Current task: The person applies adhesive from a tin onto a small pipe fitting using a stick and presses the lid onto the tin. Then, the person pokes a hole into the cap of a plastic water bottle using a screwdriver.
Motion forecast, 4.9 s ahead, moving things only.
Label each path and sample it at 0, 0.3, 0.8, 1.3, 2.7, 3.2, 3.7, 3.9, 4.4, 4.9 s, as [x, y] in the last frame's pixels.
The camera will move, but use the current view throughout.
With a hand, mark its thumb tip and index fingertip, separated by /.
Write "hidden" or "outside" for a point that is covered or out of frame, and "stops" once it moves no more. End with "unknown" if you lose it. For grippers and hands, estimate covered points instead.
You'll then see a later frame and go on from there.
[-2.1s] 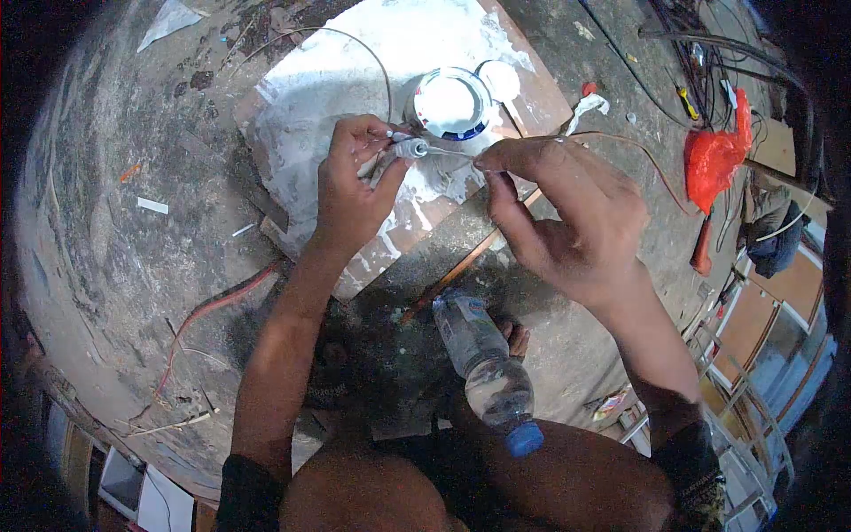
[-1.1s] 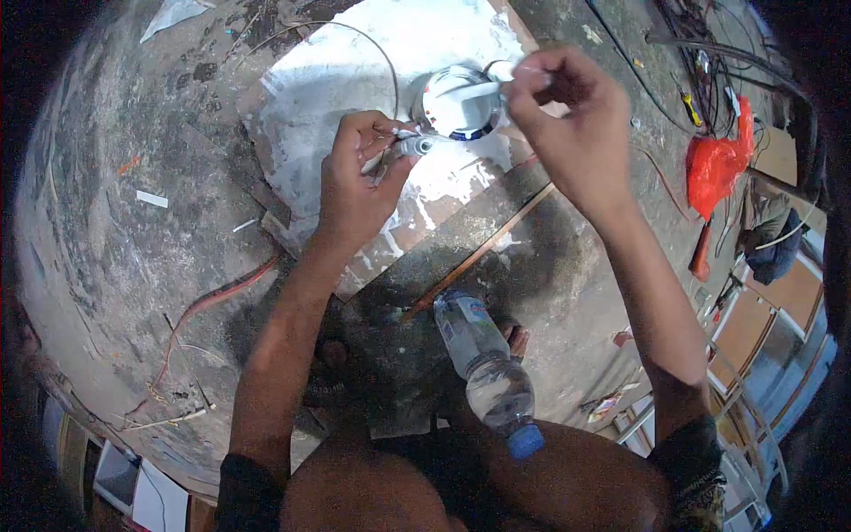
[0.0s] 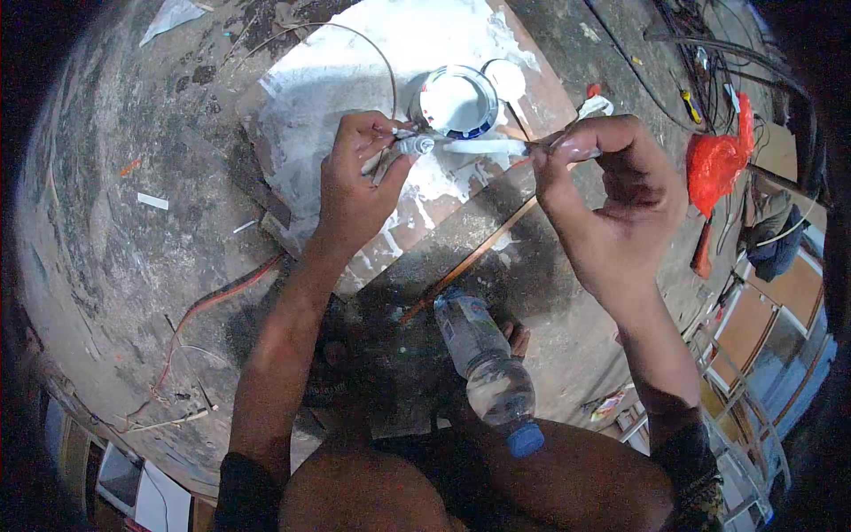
thin flat stick coated with white adhesive: [512, 148] [514, 148] [512, 148] [512, 150] [489, 173] [481, 173] [462, 159] [498, 117] [477, 107] [516, 102]
right hand: [541, 159]/[563, 150] [550, 159]/[561, 150] [543, 167]/[562, 155] [548, 167]/[559, 155] [523, 206]/[528, 203] [509, 211]/[518, 201] [487, 190]/[488, 181] [517, 146]/[524, 132] [493, 98]/[497, 94] [552, 104]/[552, 97]

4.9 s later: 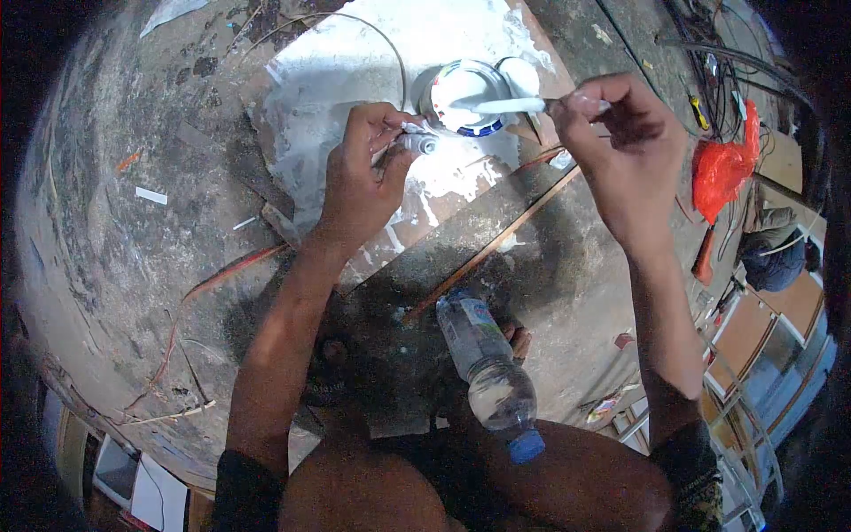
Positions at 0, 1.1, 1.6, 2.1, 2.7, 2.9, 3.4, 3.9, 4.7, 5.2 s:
thin flat stick coated with white adhesive: [532, 105] [517, 148] [517, 149] [516, 150] [516, 151] [513, 152] [509, 155] [507, 159] [481, 156] [512, 95]
right hand: [568, 110]/[569, 102] [559, 159]/[562, 155] [557, 162]/[561, 156] [556, 165]/[561, 154] [557, 168]/[561, 162] [553, 170]/[557, 163] [547, 179]/[552, 171] [541, 186]/[546, 177] [511, 181]/[512, 175] [545, 113]/[549, 107]

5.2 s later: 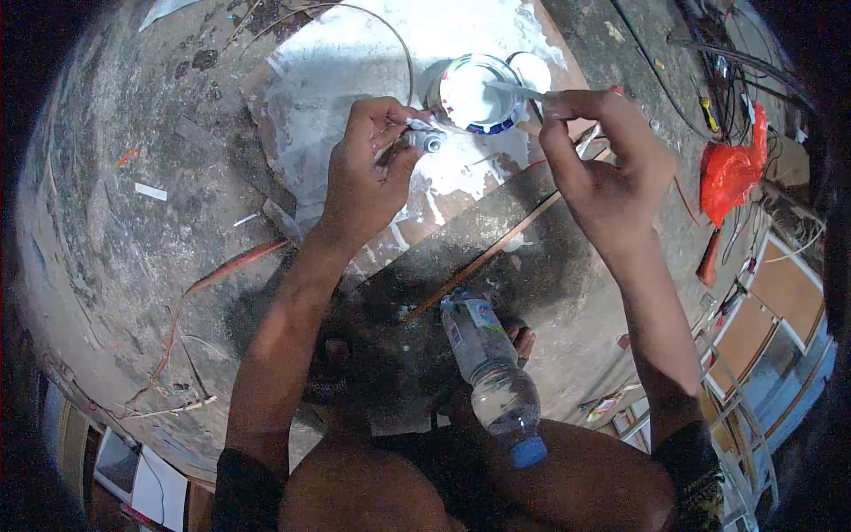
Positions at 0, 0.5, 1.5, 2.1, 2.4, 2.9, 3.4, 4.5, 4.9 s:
thin flat stick coated with white adhesive: [527, 93] [506, 101] [523, 153] [521, 153] [517, 155] [514, 158] [504, 165] stops
right hand: [561, 114]/[566, 108] [521, 104]/[529, 97] [555, 163]/[583, 158] [557, 171]/[580, 165] [554, 175]/[565, 169] [549, 187]/[558, 178] [530, 208]/[543, 199] [522, 209]/[539, 202] [524, 211]/[539, 206]

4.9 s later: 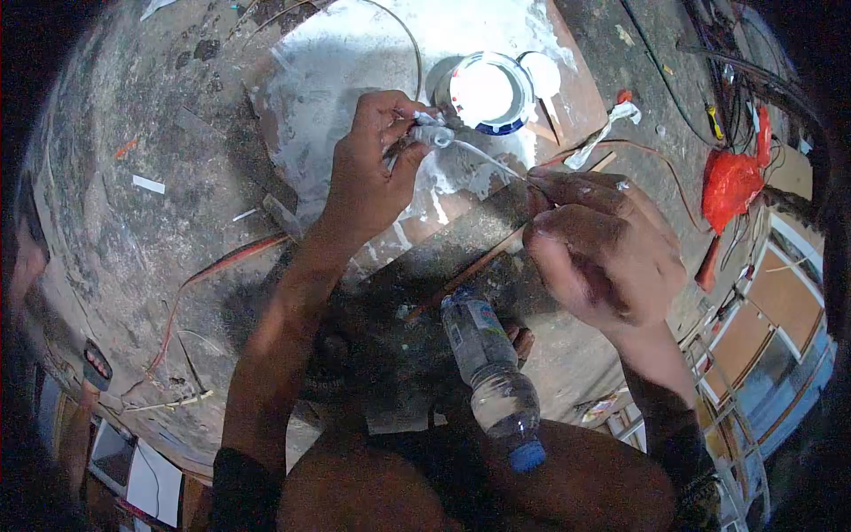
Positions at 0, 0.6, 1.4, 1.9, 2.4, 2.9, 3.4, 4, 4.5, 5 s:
thin flat stick coated with white adhesive: [511, 172] [508, 171] [487, 158] [522, 90] [526, 82] [526, 95] [562, 128] [538, 155] stops
right hand: [535, 217]/[551, 214] [530, 215]/[548, 211] [509, 204]/[518, 192] [546, 115]/[550, 94] [546, 94]/[553, 87] [554, 97]/[559, 89] [598, 139]/[616, 138] [573, 176]/[601, 169] [576, 180]/[601, 175] [579, 183]/[603, 176]

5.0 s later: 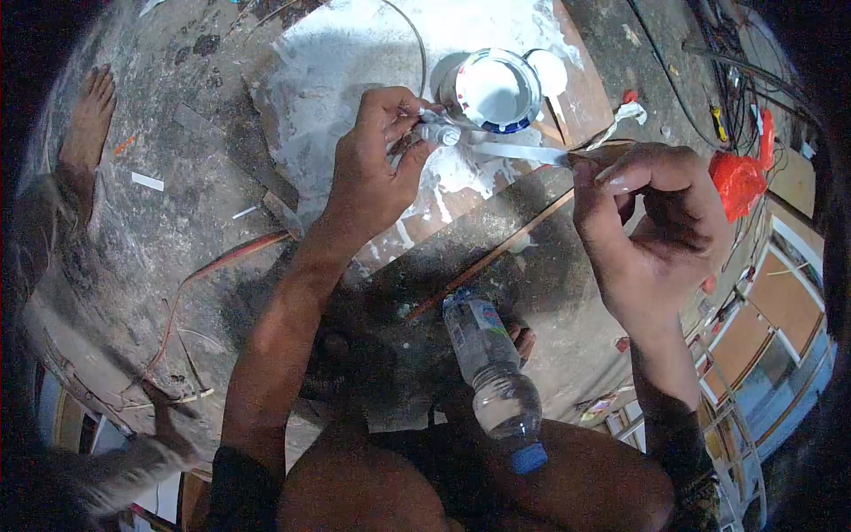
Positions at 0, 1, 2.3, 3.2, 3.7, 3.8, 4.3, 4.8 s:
thin flat stick coated with white adhesive: [549, 157] [537, 164] [534, 126] [578, 107] [579, 154] [572, 158] [566, 161] [559, 166]
right hand: [589, 186]/[614, 180] [569, 198]/[589, 198] [543, 168]/[565, 157] [611, 118]/[634, 117] [618, 172]/[651, 179] [609, 178]/[643, 187] [602, 188]/[640, 197] [593, 200]/[628, 210]

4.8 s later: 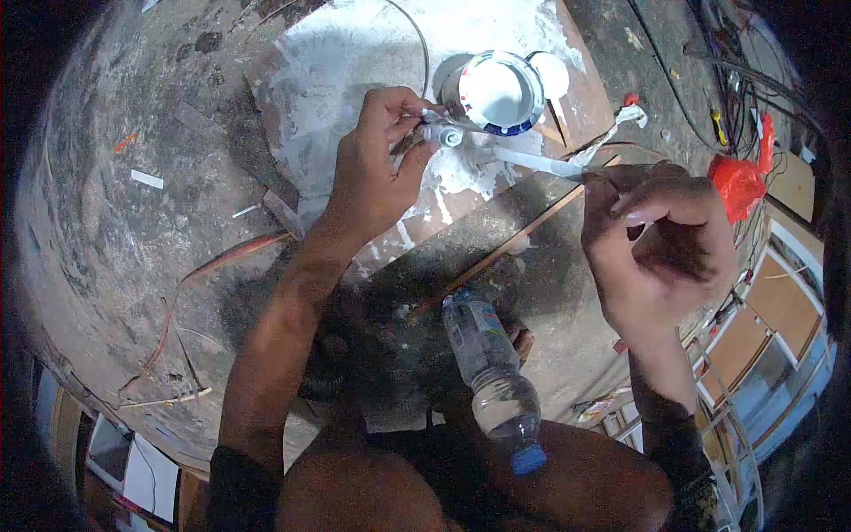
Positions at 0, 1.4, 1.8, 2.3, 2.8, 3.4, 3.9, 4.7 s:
thin flat stick coated with white adhesive: [562, 169] [546, 180] [543, 182] [521, 172] [548, 95] [558, 102] [561, 160] [557, 164]
right hand: [595, 204]/[630, 214] [580, 217]/[598, 238] [575, 218]/[588, 241] [538, 229]/[554, 215] [576, 129]/[581, 118] [589, 116]/[592, 110] [601, 188]/[616, 191] [593, 199]/[613, 203]

